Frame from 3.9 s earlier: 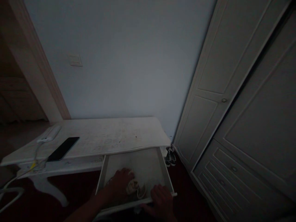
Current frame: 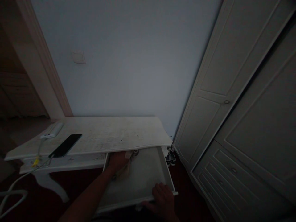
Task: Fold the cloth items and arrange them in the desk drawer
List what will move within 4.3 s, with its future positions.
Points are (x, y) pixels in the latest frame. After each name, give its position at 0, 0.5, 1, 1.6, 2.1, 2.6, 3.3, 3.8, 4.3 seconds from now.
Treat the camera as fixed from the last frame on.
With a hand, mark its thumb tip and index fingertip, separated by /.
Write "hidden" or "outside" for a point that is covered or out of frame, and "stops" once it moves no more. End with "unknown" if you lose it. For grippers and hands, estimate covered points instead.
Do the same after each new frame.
beige patterned cloth: (127, 160) (134, 190) (157, 172) (124, 178) (152, 177) (130, 160) (146, 185) (147, 163) (126, 163)
left hand: (128, 158)/(127, 149) (129, 197)/(133, 185) (160, 172)/(158, 164) (125, 181)/(129, 165) (156, 180)/(154, 170) (130, 159)/(131, 150) (150, 191)/(149, 182) (149, 161)/(148, 154) (128, 161)/(127, 153)

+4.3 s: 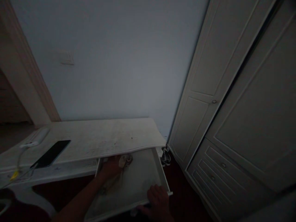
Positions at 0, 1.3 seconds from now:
beige patterned cloth: (120, 166) (142, 159)
left hand: (122, 165)/(121, 156) (144, 155)/(144, 149)

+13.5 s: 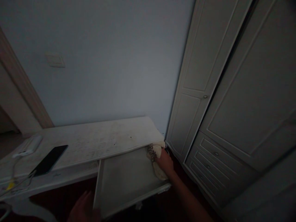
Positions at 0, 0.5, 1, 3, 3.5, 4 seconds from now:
beige patterned cloth: (156, 158) (156, 157) (157, 157) (156, 157) (163, 169) (160, 171)
left hand: (98, 199)/(98, 186) (112, 194)/(117, 187) (112, 191)/(117, 188) (113, 194)/(117, 187) (111, 199)/(118, 187) (111, 195)/(118, 186)
right hand: (156, 156)/(159, 150) (156, 157)/(159, 150) (156, 157)/(159, 150) (156, 157)/(158, 148) (163, 166)/(159, 165) (162, 171)/(158, 160)

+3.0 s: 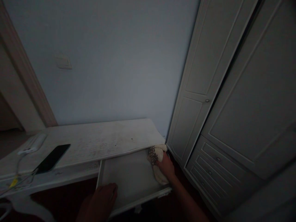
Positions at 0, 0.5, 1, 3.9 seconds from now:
beige patterned cloth: (157, 160) (164, 173) (161, 175) (129, 206)
right hand: (156, 160)/(159, 152) (164, 170)/(159, 169) (163, 175)/(159, 164) (116, 207)/(113, 199)

